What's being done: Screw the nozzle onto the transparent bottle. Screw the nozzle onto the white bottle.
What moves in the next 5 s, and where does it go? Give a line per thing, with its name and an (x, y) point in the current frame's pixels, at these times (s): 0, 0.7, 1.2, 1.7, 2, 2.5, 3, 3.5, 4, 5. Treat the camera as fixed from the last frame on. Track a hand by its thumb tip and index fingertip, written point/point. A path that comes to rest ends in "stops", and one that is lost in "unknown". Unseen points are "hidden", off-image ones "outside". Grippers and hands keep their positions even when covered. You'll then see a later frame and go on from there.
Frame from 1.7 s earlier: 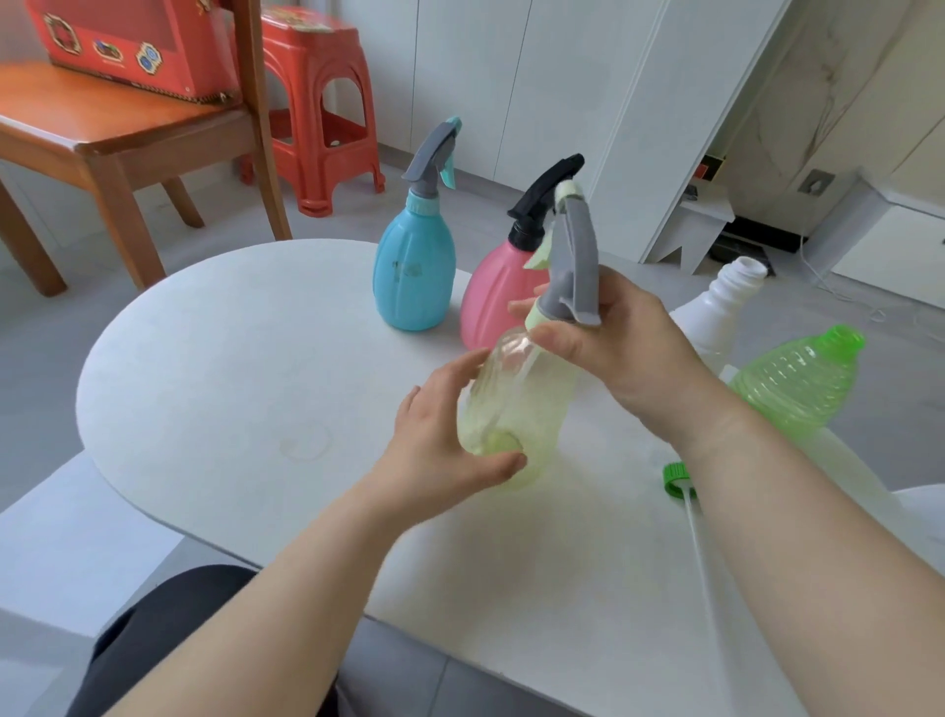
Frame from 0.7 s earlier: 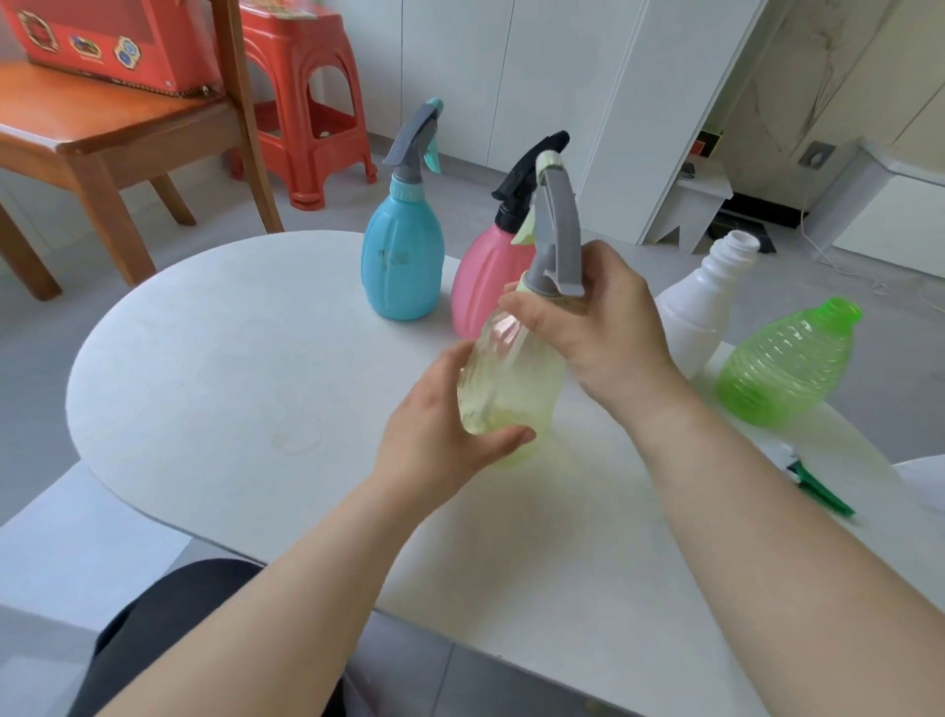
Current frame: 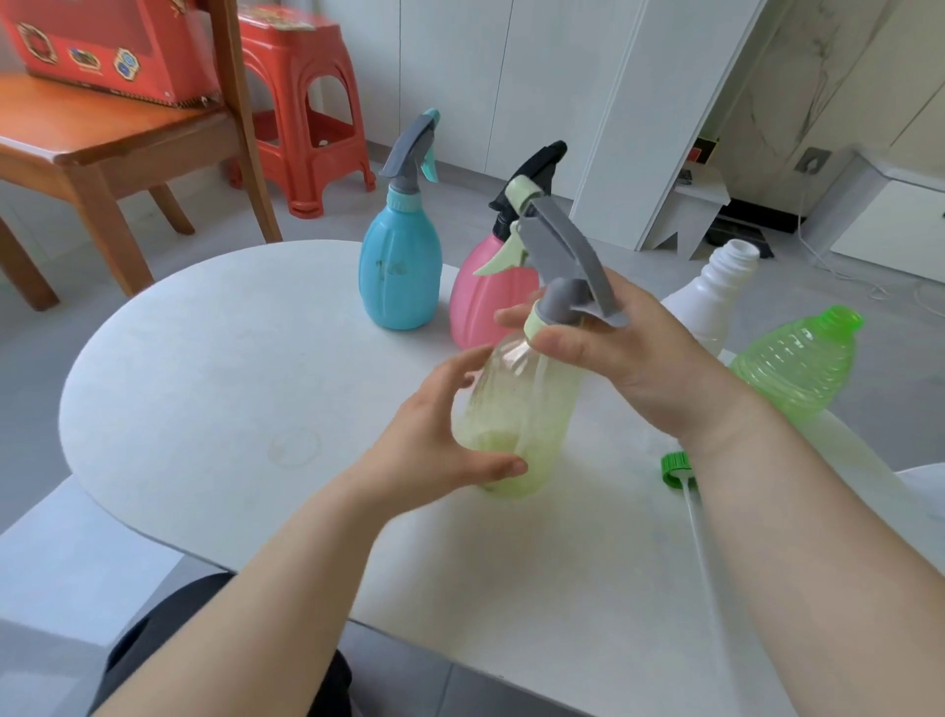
transparent yellowish bottle: (518, 414) (518, 410) (517, 416) (518, 414) (519, 409) (604, 309) (594, 311) (600, 311) (618, 304) (618, 304)
grey spray nozzle with pale green trigger: (561, 254) (560, 245) (570, 257) (574, 256) (578, 252) (694, 170) (655, 180) stops
frosted spray nozzle with green collar: (676, 466) (676, 466) (676, 466) (676, 466) (676, 466) (676, 466) (676, 466) (676, 466) (676, 466) (730, 424)
left hand: (529, 467)/(509, 353) (523, 463)/(518, 359) (525, 461)/(517, 364) (527, 470)/(523, 363) (538, 471)/(512, 350) (519, 464)/(512, 404) (520, 462)/(514, 406) (520, 462)/(514, 406) (518, 460)/(515, 406) (511, 463)/(511, 418)
right hand: (516, 334)/(552, 322) (508, 355)/(508, 343) (499, 330)/(511, 343) (482, 308)/(505, 314) (518, 314)/(549, 316) (630, 211)/(648, 211) (611, 212)/(623, 215) (624, 214)/(657, 195) (740, 231)/(766, 194) (664, 433)/(703, 453)

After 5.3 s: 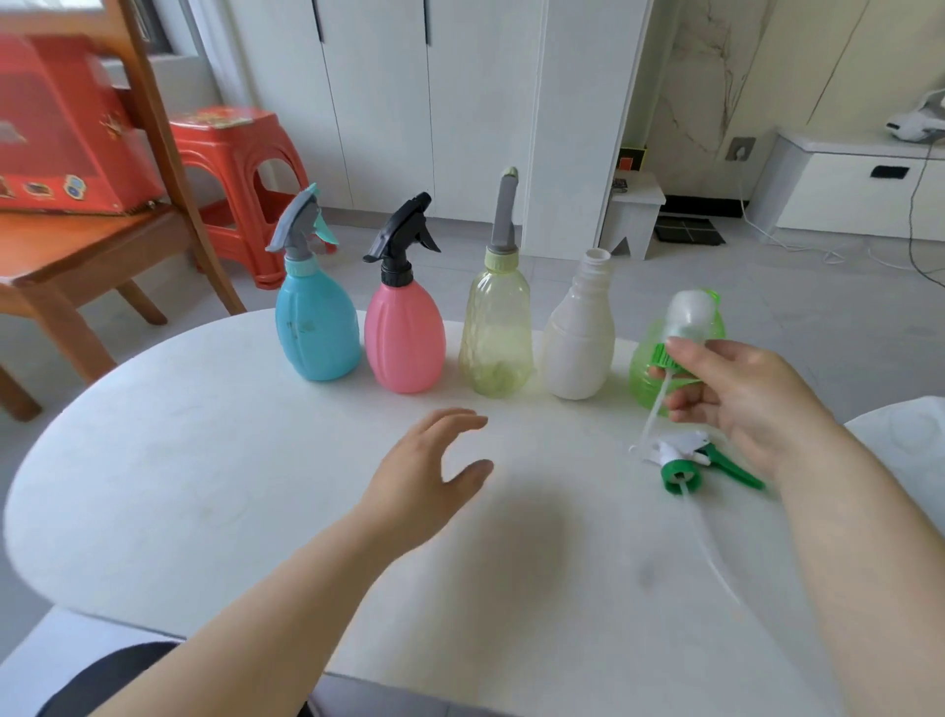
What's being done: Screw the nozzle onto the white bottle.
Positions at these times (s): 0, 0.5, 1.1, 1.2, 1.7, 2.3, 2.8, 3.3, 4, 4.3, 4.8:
white bottle: (579, 337) (589, 348) (571, 377) (498, 400) (378, 447) (378, 443) (387, 440) (392, 440) (405, 437) (407, 438) (419, 431)
frosted spray nozzle with green collar: (685, 325) (752, 311) (739, 291) (722, 276) (671, 147) (562, 39) (383, 232) (344, 300) (356, 304) (378, 301) (402, 296)
left hand: (488, 455)/(488, 413) (620, 281)/(562, 258) (569, 314)/(555, 285) (494, 339)/(482, 308) (364, 410)/(342, 385) (361, 430)/(343, 377) (378, 452)/(347, 388) (383, 453)/(349, 385) (402, 487)/(371, 393) (393, 494)/(367, 385) (413, 491)/(381, 385)
right hand: (657, 340)/(656, 356) (722, 326)/(721, 337) (720, 318)/(698, 318) (692, 310)/(677, 305) (614, 174)/(607, 158) (516, 91)/(492, 78) (362, 291)/(359, 276) (343, 370)/(321, 331) (343, 374)/(333, 342) (340, 381)/(352, 340) (354, 372)/(379, 338)

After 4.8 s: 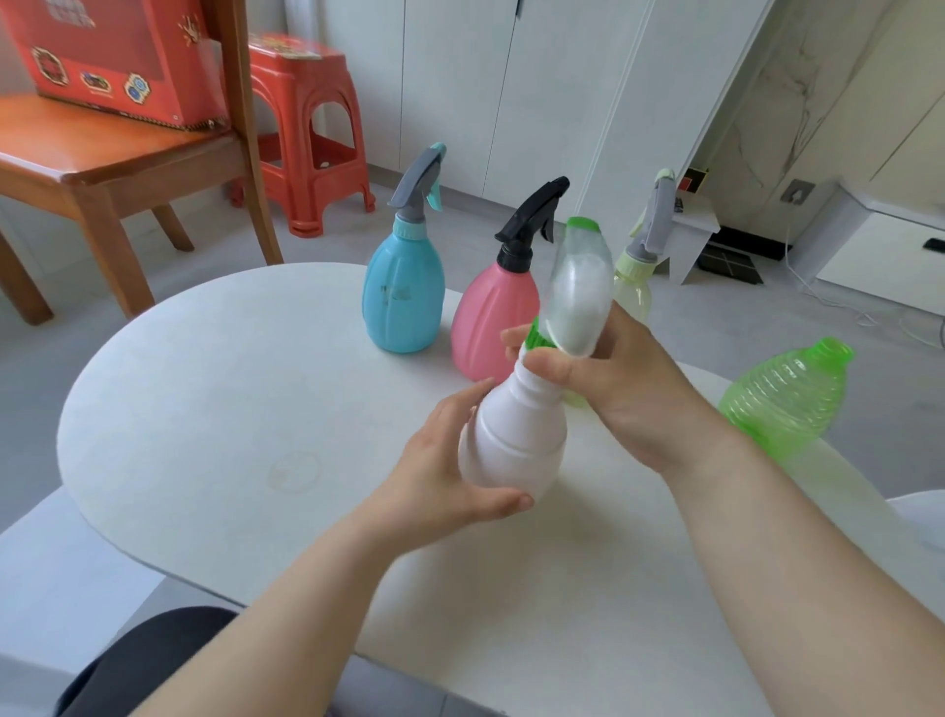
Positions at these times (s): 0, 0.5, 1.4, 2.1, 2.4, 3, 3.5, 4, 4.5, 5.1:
white bottle: (515, 430) (522, 429) (514, 441) (520, 425) (513, 444) (524, 445) (524, 438) (525, 437) (529, 441) (633, 432)
frosted spray nozzle with green collar: (576, 291) (578, 298) (570, 300) (569, 287) (569, 306) (581, 307) (579, 299) (574, 294) (586, 299) (767, 268)
left hand: (534, 501)/(510, 379) (546, 491)/(517, 386) (538, 492)/(523, 391) (549, 471)/(510, 384) (529, 497)/(528, 388) (546, 500)/(528, 394) (550, 498)/(528, 403) (552, 497)/(526, 383) (560, 502)/(533, 396) (556, 513)/(524, 405)
right hand: (507, 363)/(521, 329) (515, 371)/(527, 334) (523, 379)/(512, 327) (508, 354)/(528, 325) (526, 378)/(508, 326) (514, 395)/(495, 362) (509, 349)/(505, 360) (508, 367)/(515, 376) (512, 355)/(518, 362) (661, 310)/(693, 310)

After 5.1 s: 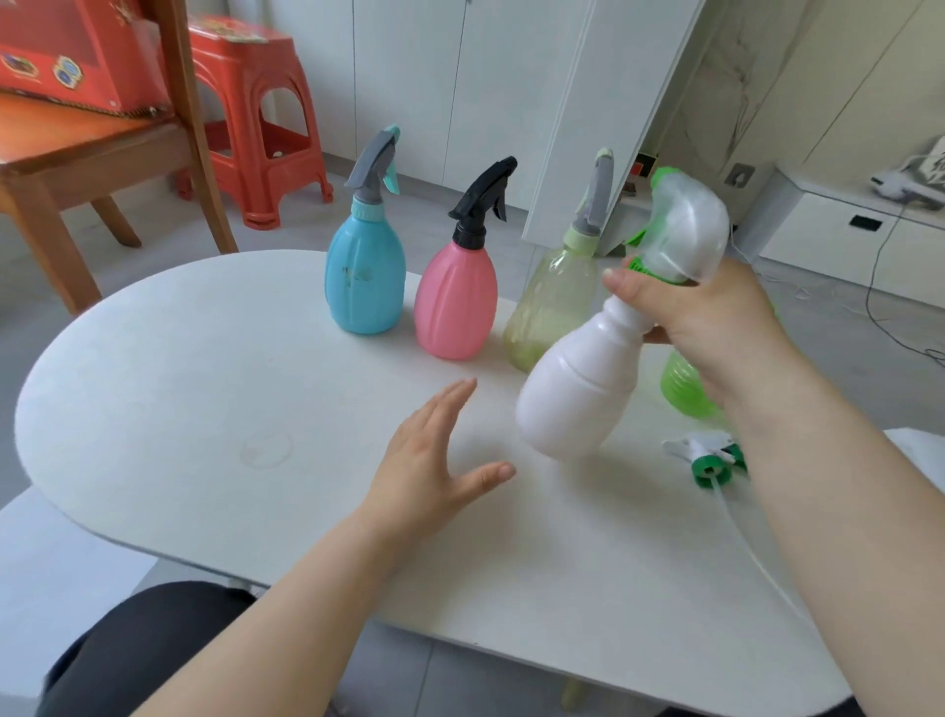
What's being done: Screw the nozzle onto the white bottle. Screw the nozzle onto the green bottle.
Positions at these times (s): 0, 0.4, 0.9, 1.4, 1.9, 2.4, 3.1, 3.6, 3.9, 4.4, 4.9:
white bottle: (580, 386) (660, 345) (632, 342) (641, 331) stops
frosted spray nozzle with green collar: (682, 229) (752, 223) (696, 227) stops
green ribbed bottle: (687, 384) (687, 384) (687, 384) (687, 384) (687, 384) (687, 384) (707, 372) (742, 392) (673, 436) (488, 435) (489, 431)
white spray nozzle with green trigger: (707, 449) (707, 449) (707, 449) (707, 449) (701, 445) (832, 388) (906, 388) (927, 378) (942, 343) (874, 209) (757, 177)
left hand: (516, 466)/(484, 371) (502, 455)/(483, 403) (501, 455)/(484, 403) (501, 456)/(483, 405) (500, 459)/(485, 412) (538, 459)/(535, 431) (769, 326)/(718, 292) (804, 356)/(788, 329) (735, 404)/(752, 369) (530, 406)/(508, 346) (512, 484)/(488, 372)
right hand: (599, 273)/(625, 270) (680, 245)/(713, 255) (635, 258)/(662, 253) (700, 287)/(734, 281) (672, 451)/(687, 450) (790, 399)/(790, 408) (853, 400)/(857, 401) (876, 393)/(881, 393) (874, 355)/(877, 351) (800, 223)/(802, 218) (679, 201)/(692, 204)

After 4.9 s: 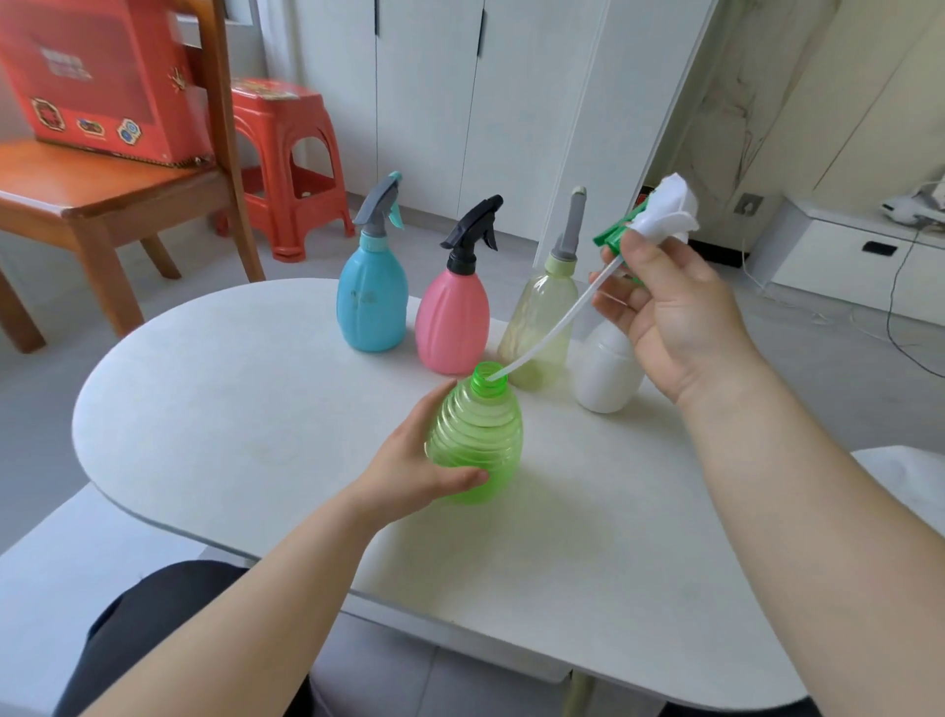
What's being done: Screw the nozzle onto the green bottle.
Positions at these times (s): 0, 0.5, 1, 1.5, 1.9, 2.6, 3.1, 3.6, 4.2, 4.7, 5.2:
green ribbed bottle: (475, 436) (476, 438) (477, 437) (485, 437) (490, 442) (496, 442) (498, 433) (499, 435) (499, 437) (495, 435) (501, 441)
white spray nozzle with green trigger: (663, 211) (502, 314) (493, 330) (501, 331) (514, 340) (524, 338) (528, 333) (530, 335) (517, 334) (507, 338) (516, 336)
left hand: (487, 478)/(470, 381) (478, 478)/(465, 394) (493, 479)/(463, 387) (480, 479)/(476, 382) (485, 482)/(475, 376) (500, 476)/(496, 381) (514, 469)/(488, 388) (502, 479)/(498, 373) (498, 482)/(501, 384) (505, 481)/(502, 375) (501, 491)/(506, 375)
right hand: (616, 231)/(623, 233) (481, 369)/(478, 340) (474, 389)/(475, 355) (475, 393)/(483, 359) (490, 402)/(492, 370) (506, 400)/(487, 356) (499, 393)/(495, 363) (499, 394)/(495, 368) (499, 395)/(489, 356) (484, 386)/(481, 362) (483, 396)/(473, 392)

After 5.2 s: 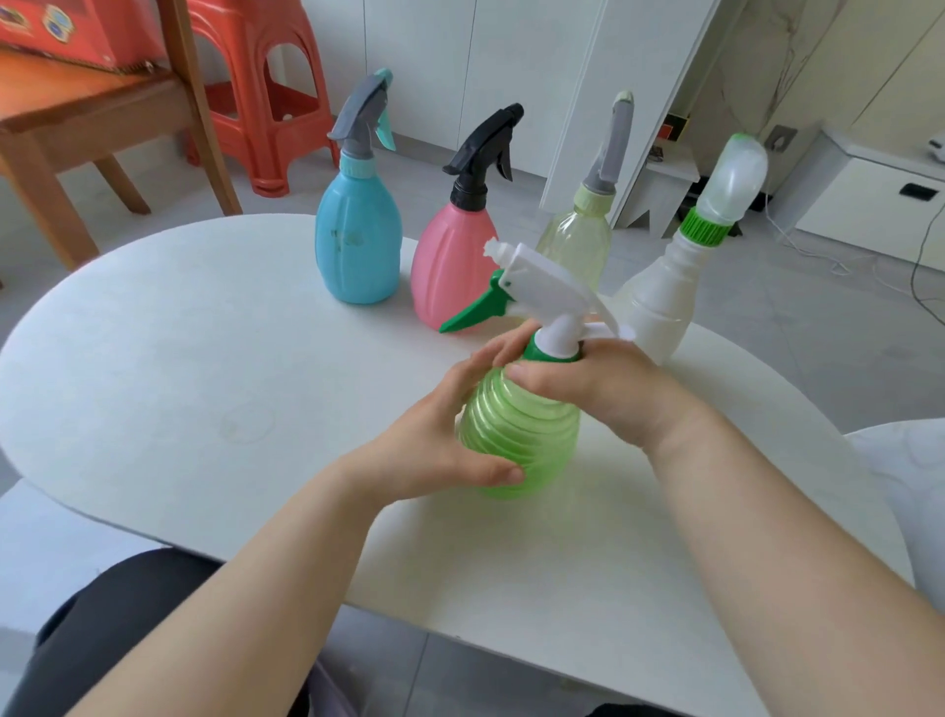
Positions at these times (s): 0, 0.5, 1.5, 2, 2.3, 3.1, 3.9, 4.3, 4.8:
green ribbed bottle: (520, 423) (519, 418) (529, 429) (774, 405) (777, 377) (739, 355) (747, 355) (739, 350) (734, 356)
white spray nozzle with green trigger: (549, 294) (546, 286) (594, 310) (908, 277) (873, 266) (819, 252) (831, 257) (819, 253) (810, 251)
left hand: (520, 485)/(530, 343) (539, 484)/(516, 366) (547, 512)/(507, 359) (549, 456)/(520, 386) (536, 454)/(515, 394) (536, 452)/(520, 393) (514, 458)/(499, 407) stops
right hand: (502, 373)/(488, 366) (475, 353)/(473, 340) (530, 392)/(523, 348) (797, 336)/(807, 317) (794, 312)/(801, 296) (752, 296)/(796, 258) (767, 343)/(831, 312) (723, 323)/(785, 311) (726, 338)/(755, 309)

